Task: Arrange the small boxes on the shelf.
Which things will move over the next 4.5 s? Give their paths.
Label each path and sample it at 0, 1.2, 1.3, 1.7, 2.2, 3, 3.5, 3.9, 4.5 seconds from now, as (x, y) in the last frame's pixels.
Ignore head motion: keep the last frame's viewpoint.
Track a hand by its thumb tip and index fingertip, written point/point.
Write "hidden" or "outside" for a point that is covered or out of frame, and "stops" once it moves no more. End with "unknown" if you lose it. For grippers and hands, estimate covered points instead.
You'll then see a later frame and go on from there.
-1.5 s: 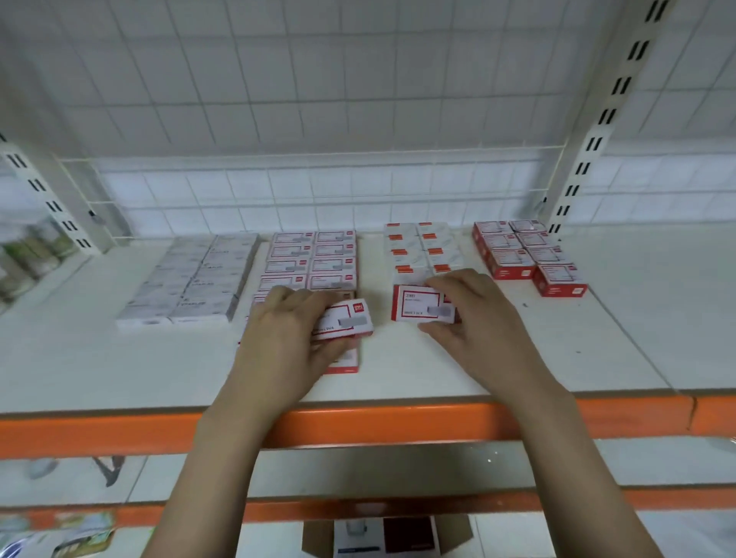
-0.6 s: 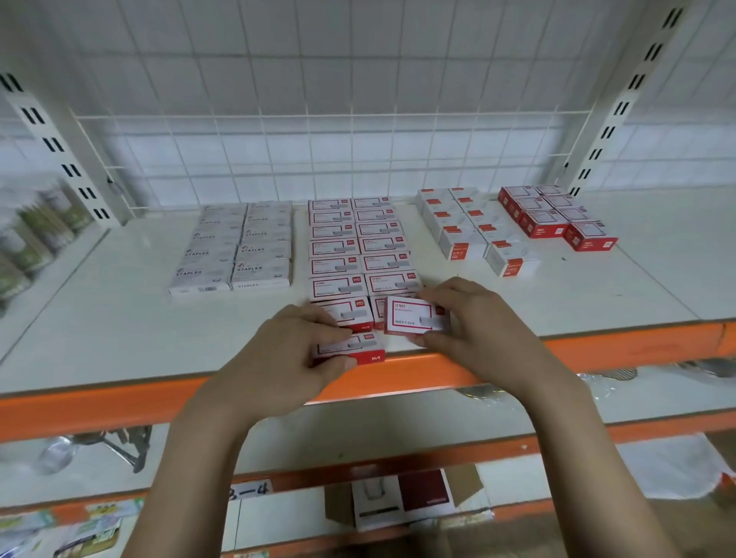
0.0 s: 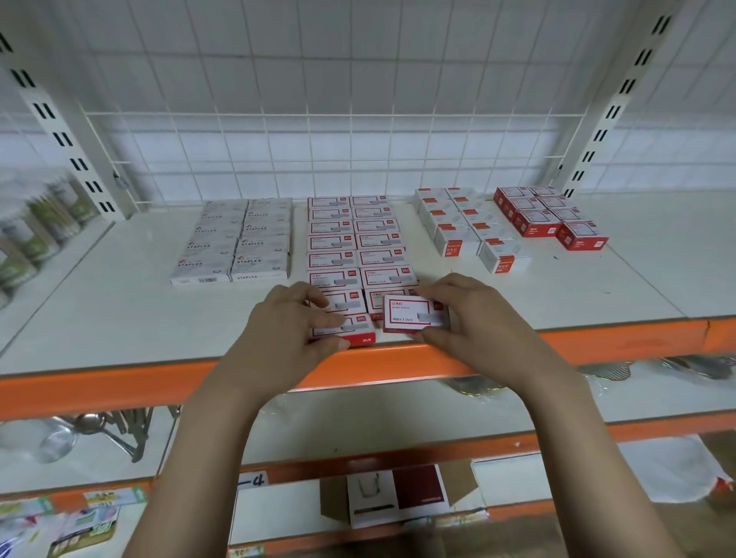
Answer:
red-and-white staple box: (414, 313) (401, 327) (412, 326) stops
left hand: (349, 336)/(348, 312) (364, 314)/(363, 283) (393, 306)/(390, 277) (615, 307)/(601, 274) outside outside outside outside outside
right hand: (412, 328)/(405, 277) (436, 323)/(423, 304) (477, 316)/(465, 296) (710, 335)/(696, 318) outside outside outside outside outside

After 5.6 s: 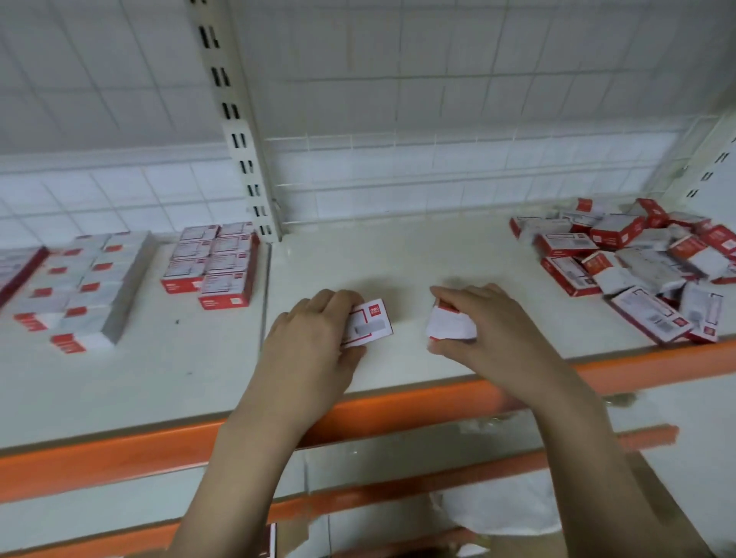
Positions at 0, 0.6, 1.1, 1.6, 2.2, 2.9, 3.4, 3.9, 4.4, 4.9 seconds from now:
red-and-white staple box: (363, 324) (166, 345) (181, 336) (176, 322) outside outside outside outside outside outside
white-and-orange paper clip box: (452, 322) (249, 343) (275, 336) (262, 320) (40, 332) (15, 353) (39, 338) hidden hidden hidden
left hand: (359, 344)/(362, 302) (158, 362)/(159, 307) (170, 359)/(170, 305) (168, 339)/(165, 288) outside outside outside outside outside outside
right hand: (426, 343)/(425, 284) (228, 340)/(247, 289) (251, 359)/(257, 316) (232, 340)/(235, 299) (1, 353)/(13, 308) (3, 379)/(5, 357) (15, 365)/(40, 339) outside outside outside

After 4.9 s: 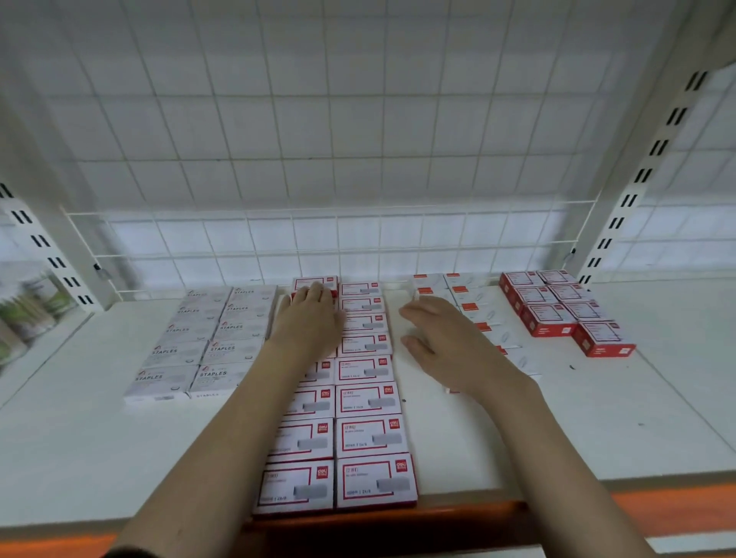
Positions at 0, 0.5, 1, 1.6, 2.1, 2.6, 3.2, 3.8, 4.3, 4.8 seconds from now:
left hand: (339, 307)/(326, 286) (374, 330)/(363, 299) (538, 400)/(529, 356) outside outside outside outside outside outside outside
right hand: (404, 332)/(398, 310) (438, 352)/(432, 325) (603, 424)/(598, 393) outside outside outside outside outside outside outside

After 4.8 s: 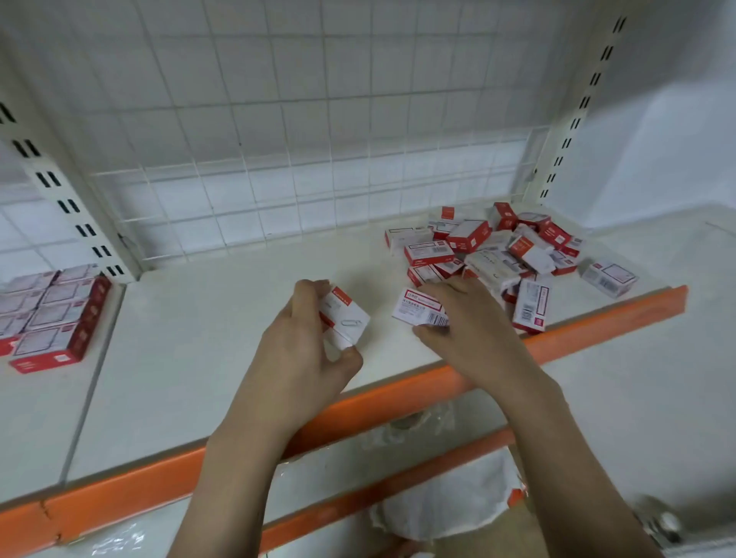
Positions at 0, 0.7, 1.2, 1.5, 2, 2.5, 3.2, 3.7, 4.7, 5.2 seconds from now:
white-and-orange paper clip box: (343, 316) (29, 410) outside outside outside outside outside outside hidden hidden
red-and-white staple box: (421, 309) (188, 380) (160, 396) (171, 400) outside outside outside outside outside outside
left hand: (350, 343)/(336, 284) (63, 438)/(35, 387) (29, 471)/outside (3, 499)/outside outside outside outside outside outside outside
right hand: (414, 319)/(413, 281) (169, 402)/(166, 355) (141, 425)/(135, 377) (150, 420)/(135, 378) outside outside outside outside outside outside

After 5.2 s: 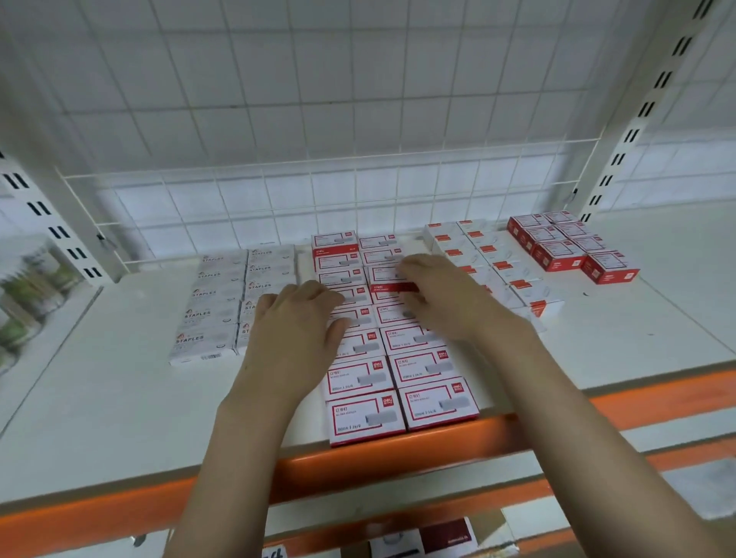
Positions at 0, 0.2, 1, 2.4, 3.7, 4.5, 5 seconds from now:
red-and-white staple box: (393, 277) (391, 277) (378, 239) hidden hidden hidden hidden
left hand: (344, 313)/(338, 291) (348, 316)/(342, 298) (356, 313)/(351, 295) outside outside outside outside
right hand: (400, 292)/(393, 277) (380, 304)/(379, 272) (372, 264)/(372, 240) outside outside outside outside

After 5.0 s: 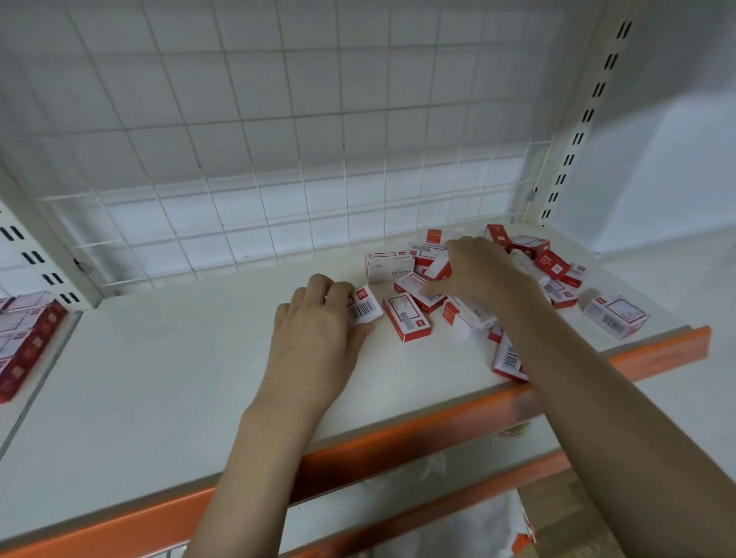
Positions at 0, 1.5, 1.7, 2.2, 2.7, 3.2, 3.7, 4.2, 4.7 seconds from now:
red-and-white staple box: (362, 306) outside outside outside outside outside outside outside outside
small red box with white label: (438, 267) (113, 411) (62, 436) (52, 430) (58, 450) (75, 424) outside outside outside
left hand: (367, 322)/(348, 297) outside outside outside outside outside outside outside outside
right hand: (415, 289)/(450, 268) outside/(45, 406) outside outside outside outside outside outside outside

